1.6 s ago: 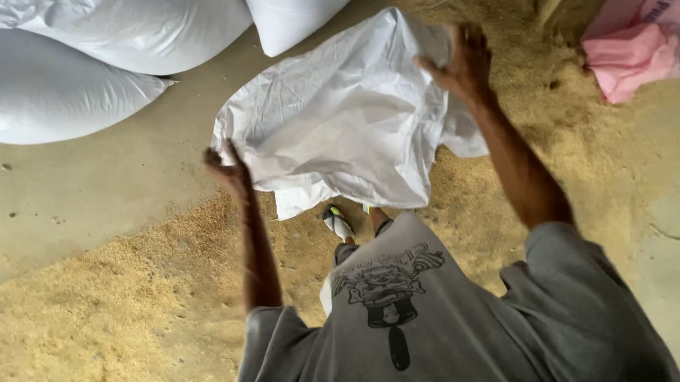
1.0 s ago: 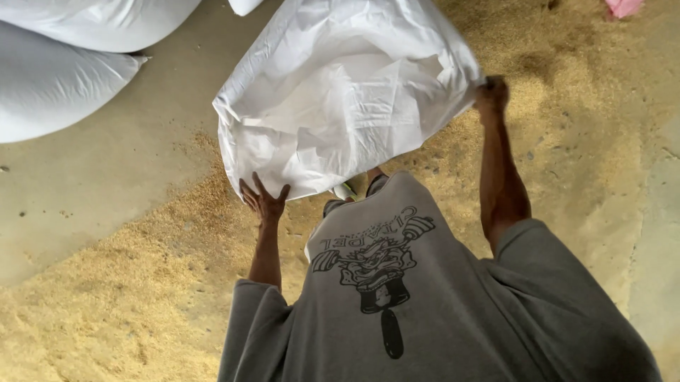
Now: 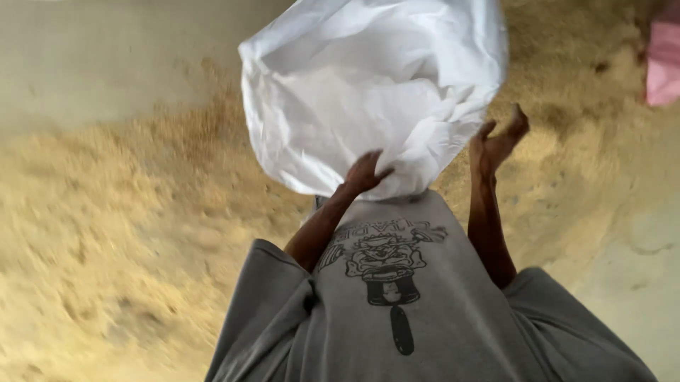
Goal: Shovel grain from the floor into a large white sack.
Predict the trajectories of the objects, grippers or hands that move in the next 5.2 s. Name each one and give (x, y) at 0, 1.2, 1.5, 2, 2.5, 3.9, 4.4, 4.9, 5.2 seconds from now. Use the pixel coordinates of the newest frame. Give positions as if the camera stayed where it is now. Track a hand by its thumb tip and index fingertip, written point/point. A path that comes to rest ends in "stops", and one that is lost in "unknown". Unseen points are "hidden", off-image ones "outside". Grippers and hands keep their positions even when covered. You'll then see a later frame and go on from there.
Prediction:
left hand: (395, 172)/(383, 149) (347, 313)/(356, 307) (352, 326)/(359, 320) (328, 363)/(330, 353) outside outside outside outside outside
right hand: (495, 122)/(518, 103) (314, 200)/(309, 180) (278, 235)/(280, 227) (221, 334)/(225, 328) outside/(248, 380) unknown

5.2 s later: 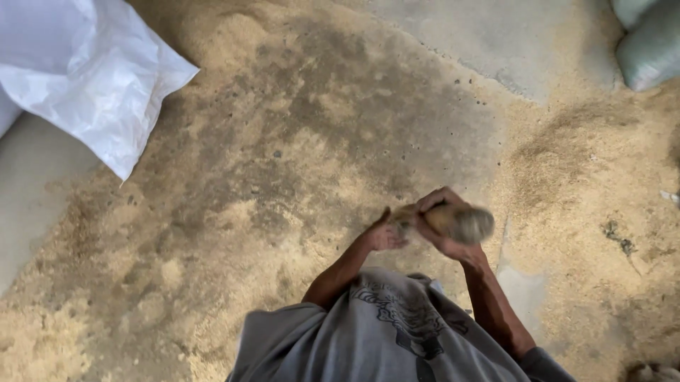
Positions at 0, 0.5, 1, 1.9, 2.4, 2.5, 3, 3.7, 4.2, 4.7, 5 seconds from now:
shovel with wooden handle: (420, 219) (362, 146) (315, 53) (274, 18) (230, 11) (219, 7) (184, 23) (199, 71) (211, 79) (197, 30) (189, 21)
left hand: (388, 207)/(403, 228) (340, 119)/(341, 123) (318, 45)/(316, 51) (280, 31)/(266, 33) (232, 21)/(223, 26) (220, 23)/(212, 28) (178, 39)/(173, 44) (188, 69)/(183, 75) (205, 83)/(200, 89) (194, 28)/(191, 34) (189, 28)/(185, 33)
right hand: (414, 218)/(425, 204) (462, 144)/(443, 137) (320, 68)/(326, 63) (262, 25)/(267, 35) (222, 12)/(226, 19) (211, 4)/(216, 11) (179, 24)/(183, 28) (198, 84)/(201, 87) (205, 81)/(207, 86) (199, 48)/(202, 49) (186, 29)/(189, 30)

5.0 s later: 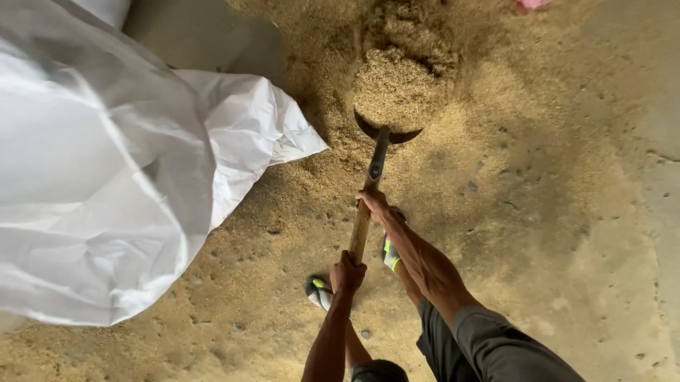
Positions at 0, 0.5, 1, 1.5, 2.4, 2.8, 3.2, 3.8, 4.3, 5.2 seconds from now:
shovel with wooden handle: (367, 202) (364, 244) outside outside outside outside (411, 324) (420, 292) (432, 192) (427, 179)
left hand: (363, 265)/(351, 258) (365, 324)/(346, 309) outside outside outside outside outside (420, 364)/(404, 349) (428, 242)/(414, 236) (425, 229)/(411, 223)
right hand: (354, 196)/(357, 194) (348, 217)/(351, 216) outside outside outside outside (393, 321)/(393, 318) (402, 282)/(403, 280) (418, 187)/(419, 188) (410, 192)/(412, 193)

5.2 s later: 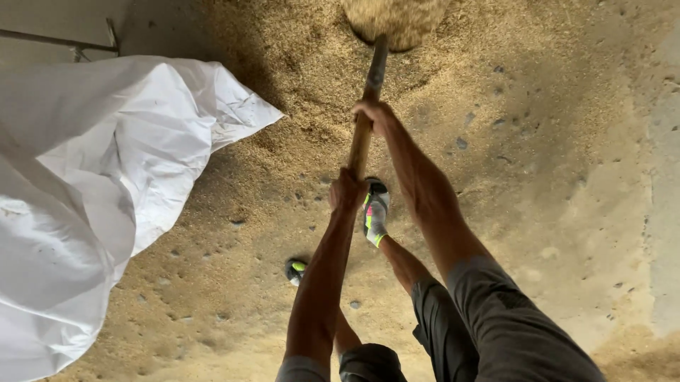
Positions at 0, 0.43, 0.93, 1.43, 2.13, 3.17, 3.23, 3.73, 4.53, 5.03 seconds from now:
shovel with wooden handle: (365, 119) (364, 154) outside outside outside (363, 300) (372, 297) (365, 271) (339, 115) (361, 161)
left hand: (365, 182)/(350, 176) (361, 223)/(344, 215) outside outside outside (396, 371)/(371, 361) (406, 366)/(383, 358) (393, 329)/(379, 326) (361, 158)/(349, 155) (391, 211)/(367, 203)
right hand: (346, 138)/(351, 139) (350, 138)/(353, 135) (245, 360)/(262, 351) outside outside (346, 311)/(350, 301) (355, 304)/(359, 297) (355, 275)/(359, 275) (322, 104)/(329, 101) (340, 153)/(345, 151)

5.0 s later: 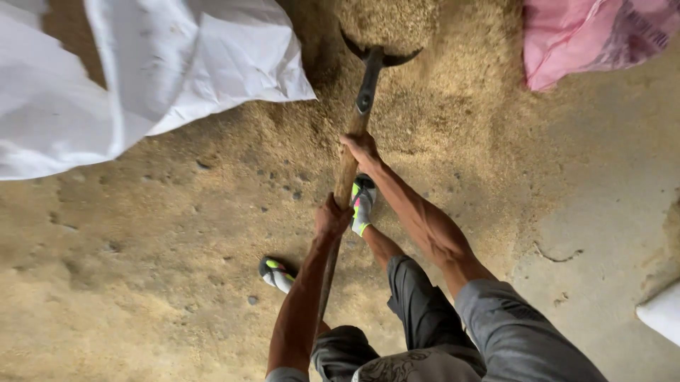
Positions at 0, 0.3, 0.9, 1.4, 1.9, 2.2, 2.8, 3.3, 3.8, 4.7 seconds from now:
shovel with wooden handle: (352, 154) (343, 180) outside outside outside outside outside (372, 359) (452, 324) (541, 314)
left hand: (351, 209)/(333, 193) (345, 256)/(321, 234) outside outside outside outside outside outside outside/(438, 369) (579, 380)/(555, 371)
right hand: (340, 137)/(344, 138) (328, 159)/(331, 161) (237, 318)/(254, 298) outside outside outside outside (367, 331)/(365, 324) (439, 299)/(434, 296) (510, 290)/(509, 293)

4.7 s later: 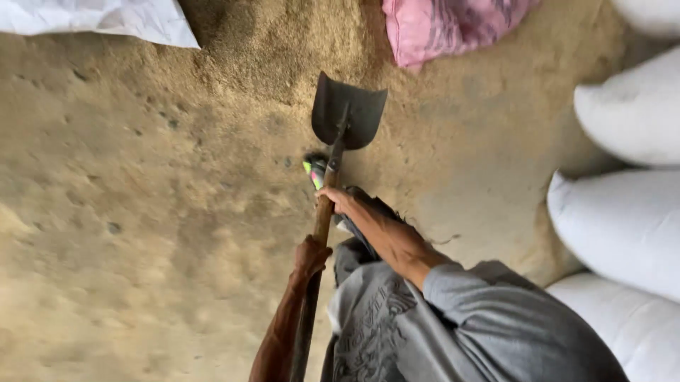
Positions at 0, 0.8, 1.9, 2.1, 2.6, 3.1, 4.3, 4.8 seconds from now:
shovel with wooden handle: (326, 204) (413, 192) (410, 124) (405, 131) (390, 82) (395, 84) (298, 118) (111, 82)
left hand: (329, 244)/(316, 242) (444, 225)/(429, 228) (436, 153)/(418, 156) (429, 152)/(410, 157) (413, 96)/(400, 103) (423, 107)/(407, 112) (346, 144)/(331, 154) (150, 92)/(144, 111)
right hand: (317, 195)/(318, 199) (402, 200)/(405, 202) (400, 125)/(403, 124) (399, 135)/(400, 133) (376, 78)/(377, 77) (380, 82)/(382, 78) (263, 107)/(269, 103) (64, 68)/(69, 64)

